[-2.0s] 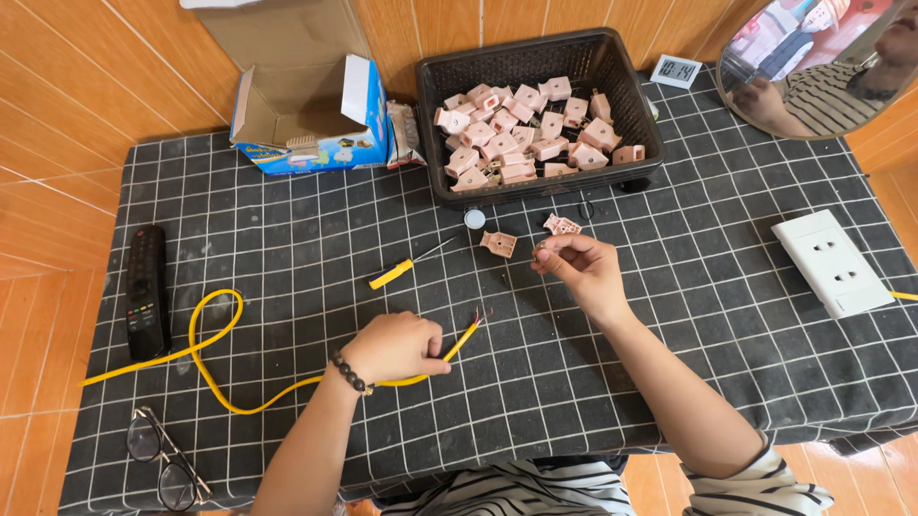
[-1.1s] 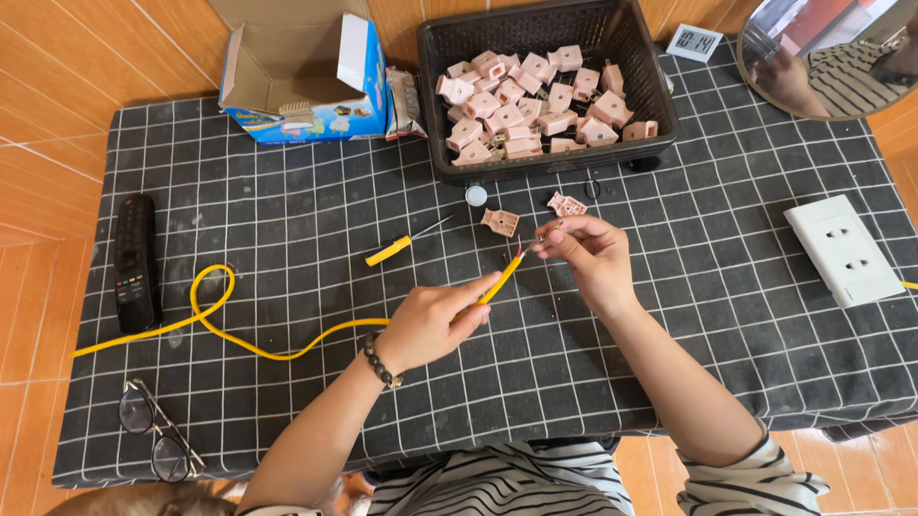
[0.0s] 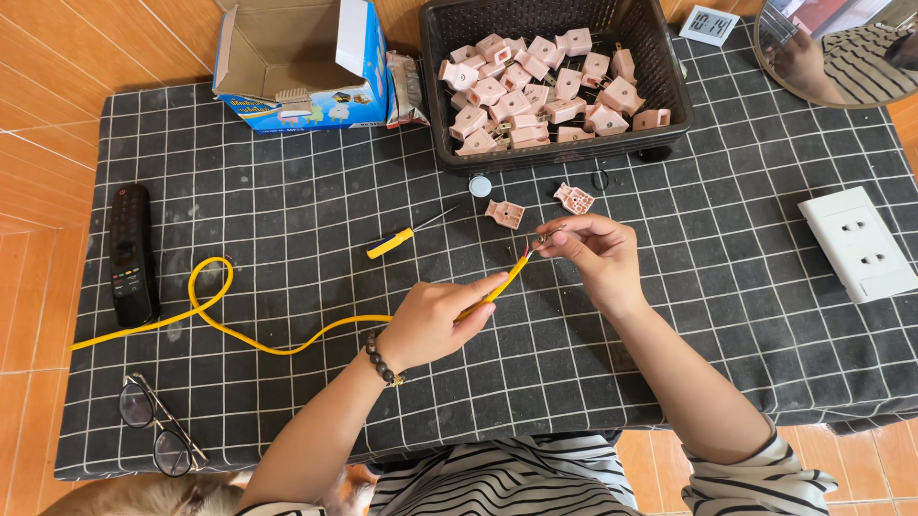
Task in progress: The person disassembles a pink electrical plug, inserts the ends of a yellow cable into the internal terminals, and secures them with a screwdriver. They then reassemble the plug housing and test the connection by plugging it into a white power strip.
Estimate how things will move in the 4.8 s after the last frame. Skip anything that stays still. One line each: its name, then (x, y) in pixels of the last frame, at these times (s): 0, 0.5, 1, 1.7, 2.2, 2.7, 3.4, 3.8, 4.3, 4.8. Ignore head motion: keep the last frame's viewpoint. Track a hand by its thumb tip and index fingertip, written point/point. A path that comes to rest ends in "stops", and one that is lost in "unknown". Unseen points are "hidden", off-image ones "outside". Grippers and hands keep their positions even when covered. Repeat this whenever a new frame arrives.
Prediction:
yellow-handled screwdriver: (404, 234) (404, 234) (404, 234) (436, 245) (446, 260) (450, 264) (452, 266) (458, 263) (458, 269) (457, 270)
left hand: (488, 306)/(509, 276) (484, 299)/(503, 270) (409, 251)/(420, 220) (430, 249)/(431, 232) (442, 267)/(444, 250) (446, 272)/(451, 259) (448, 270)/(455, 248) (446, 269)/(460, 244) (450, 276)/(464, 252) (453, 278)/(456, 241)

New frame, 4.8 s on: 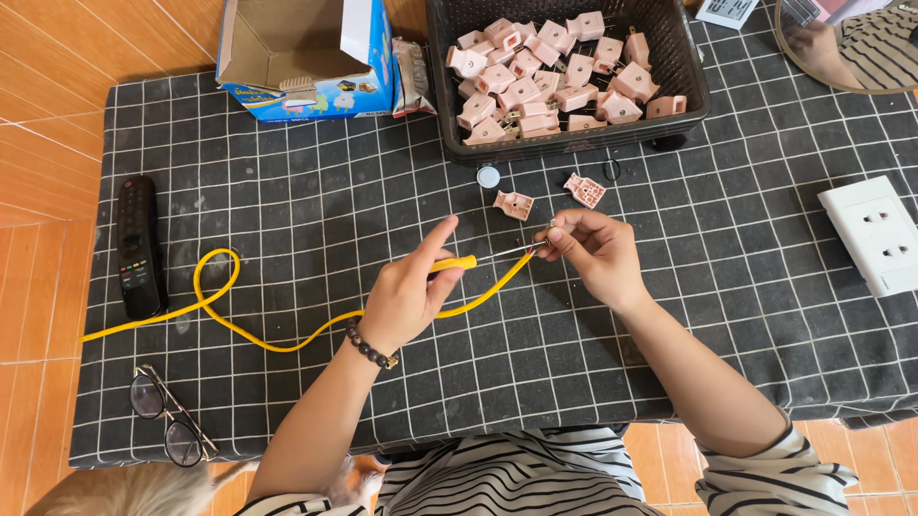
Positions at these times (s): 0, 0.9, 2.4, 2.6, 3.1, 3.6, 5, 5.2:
yellow-handled screwdriver: (465, 262) (455, 255) (490, 306) stops
metal plug prong: (549, 236) (553, 233) (562, 250) stops
metal plug prong: hidden hidden (567, 206) (566, 210) (563, 230) (560, 240) stops
left hand: (460, 270)/(464, 232) (467, 266)/(475, 239) (495, 305)/(493, 302) (497, 308)/(495, 305) stops
right hand: (551, 232)/(548, 231) (560, 223)/(557, 226) (569, 213)/(570, 206) (571, 214)/(566, 208) (568, 221)/(563, 217) (560, 238)/(554, 235) (560, 239)/(546, 230) (559, 236)/(548, 228)

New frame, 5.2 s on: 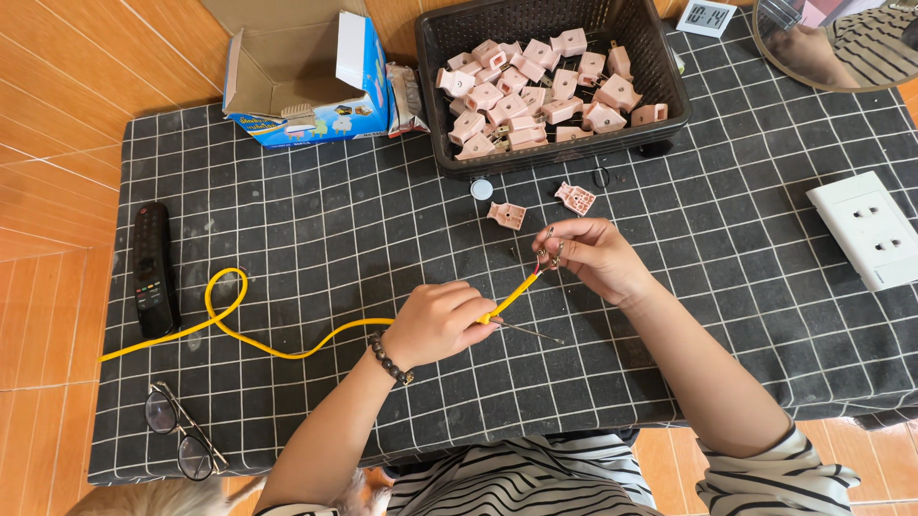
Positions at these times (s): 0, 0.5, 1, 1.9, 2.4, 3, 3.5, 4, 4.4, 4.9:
yellow cable: (297, 355) (297, 354) (298, 353) (296, 359) (295, 358) (297, 355) (296, 357) (297, 361) (294, 363) (286, 371)
yellow-handled screwdriver: (488, 318) (460, 269) (455, 262) (435, 259) (440, 261) (456, 265) (444, 278) (469, 298) (428, 263) (407, 255)
metal plug prong: (556, 261) (554, 247) (556, 251) (547, 255) (547, 255) (550, 256) (547, 261) (546, 263) (543, 255) (531, 265)
metal plug prong: (545, 245) (549, 236) (546, 238) (538, 244) (539, 245) (541, 245) (539, 250) (537, 249) (536, 247) (524, 258)
left hand: (494, 320)/(493, 313) (460, 285)/(465, 262) (450, 282)/(449, 264) (458, 278)/(462, 274) (456, 276)/(461, 262) (466, 284)/(478, 275) (461, 279)/(469, 270) (468, 285)/(478, 278) (438, 262)/(440, 245) (441, 265)/(440, 254)
right hand: (550, 242)/(539, 236) (553, 232)/(544, 226) (549, 235)/(541, 229) (538, 242)/(536, 238) (538, 241)/(535, 239) (542, 242)/(538, 239) (537, 246)/(533, 241) (535, 246)/(529, 242) (538, 237)/(533, 233) (528, 247)/(518, 245)

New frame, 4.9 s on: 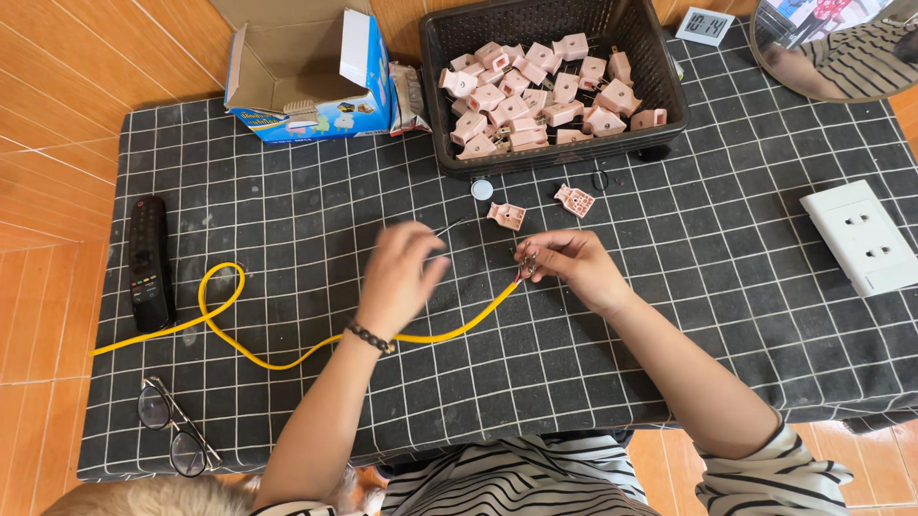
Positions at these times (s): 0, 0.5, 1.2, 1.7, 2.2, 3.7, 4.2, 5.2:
yellow-handled screwdriver: (438, 231) (438, 231) (438, 231) (438, 231) (438, 231) (407, 247) (386, 238) (384, 245)
pink plug housing half: (574, 201) (574, 201) (551, 219) (549, 220) (539, 229) (519, 257) stops
left hand: (441, 263)/(440, 252) (493, 306)/(499, 300) (491, 301)/(494, 292) (492, 299)/(496, 288) (501, 301)/(513, 269) (405, 258)/(408, 235) (394, 227)/(386, 227) (404, 232)/(397, 237)
right hand: (528, 247)/(519, 245) (547, 229)/(548, 214) (553, 227)/(557, 200) (549, 224)/(547, 216) (537, 236)/(528, 227) (514, 258)/(509, 248) (513, 260)/(508, 249) (510, 266)/(507, 254)

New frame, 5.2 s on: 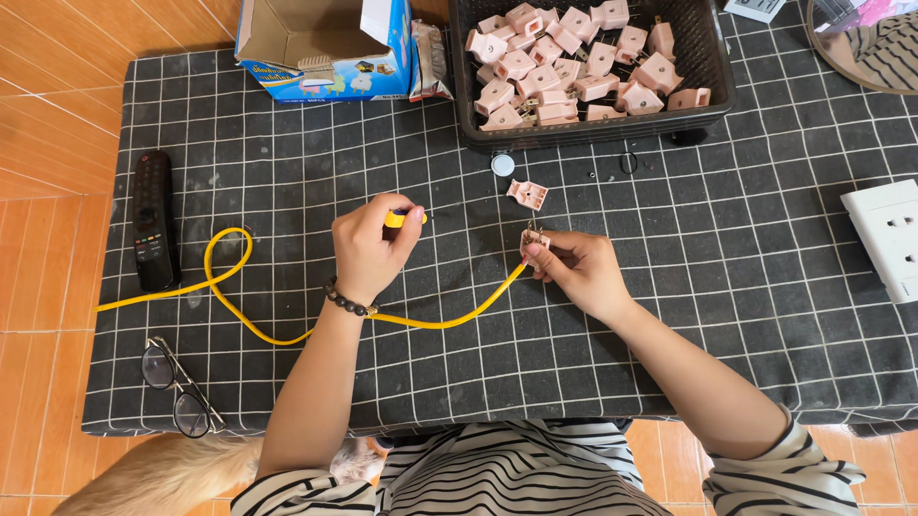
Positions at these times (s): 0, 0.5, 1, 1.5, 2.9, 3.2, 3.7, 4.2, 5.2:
yellow-handled screwdriver: (409, 219) (408, 221) (440, 226) (431, 239) (444, 204) (446, 211) (409, 218) (436, 215) (448, 240)
pink plug housing half: (535, 247) (535, 247) (533, 245) (533, 247) (548, 233) (552, 230) (549, 234) stops
metal plug prong: (539, 236) (539, 237) (537, 235) (538, 237) hidden (562, 220) (552, 225) stops
metal plug prong: (529, 234) (529, 235) (527, 234) (528, 235) hidden (549, 219) (545, 221) stops
left hand: (420, 206)/(412, 211) (417, 205)/(411, 212) (447, 223)/(440, 219) (437, 226)/(433, 229) (432, 213)/(432, 195) (439, 220)/(440, 203) (419, 204)/(408, 207) (438, 214)/(428, 207) (450, 233)/(440, 233)
right hand: (527, 249)/(525, 236) (527, 249)/(524, 236) (526, 249)/(523, 236) (525, 249)/(523, 236) (548, 230)/(533, 224) (557, 222)/(540, 219) (549, 225)/(535, 225) stops

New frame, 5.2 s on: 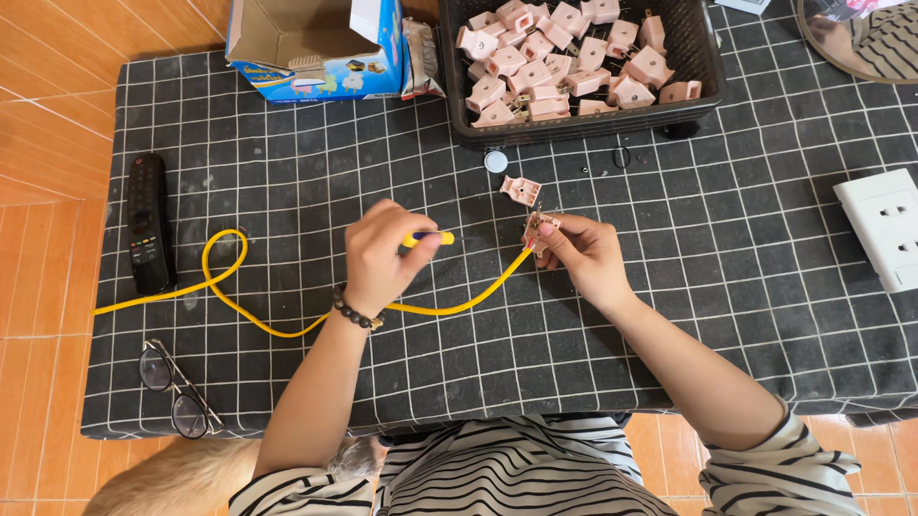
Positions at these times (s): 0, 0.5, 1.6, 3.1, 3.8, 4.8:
yellow cable: (293, 334) (291, 334) (290, 338) (284, 345) stops
yellow-handled screwdriver: (440, 238) (469, 244) (403, 193) stops
pink plug housing half: (539, 232) (539, 231) (533, 237) (517, 253) (502, 275) (498, 302)
metal plug prong: (541, 224) (540, 223) (542, 226) (528, 238) (513, 253) (507, 281)
metal plug prong: (534, 219) (533, 218) (529, 224) (515, 242) (501, 264) (493, 289)
left hand: (442, 231)/(433, 231) (468, 249)/(461, 239) (495, 265)/(498, 249) (508, 250)/(507, 225) (505, 249)/(510, 245) (504, 272)/(505, 280)
right hand: (538, 226)/(526, 220) (539, 226)/(526, 219) (538, 232)/(525, 235) (523, 244)/(507, 238) (501, 261)/(489, 271) (495, 297)/(483, 302)

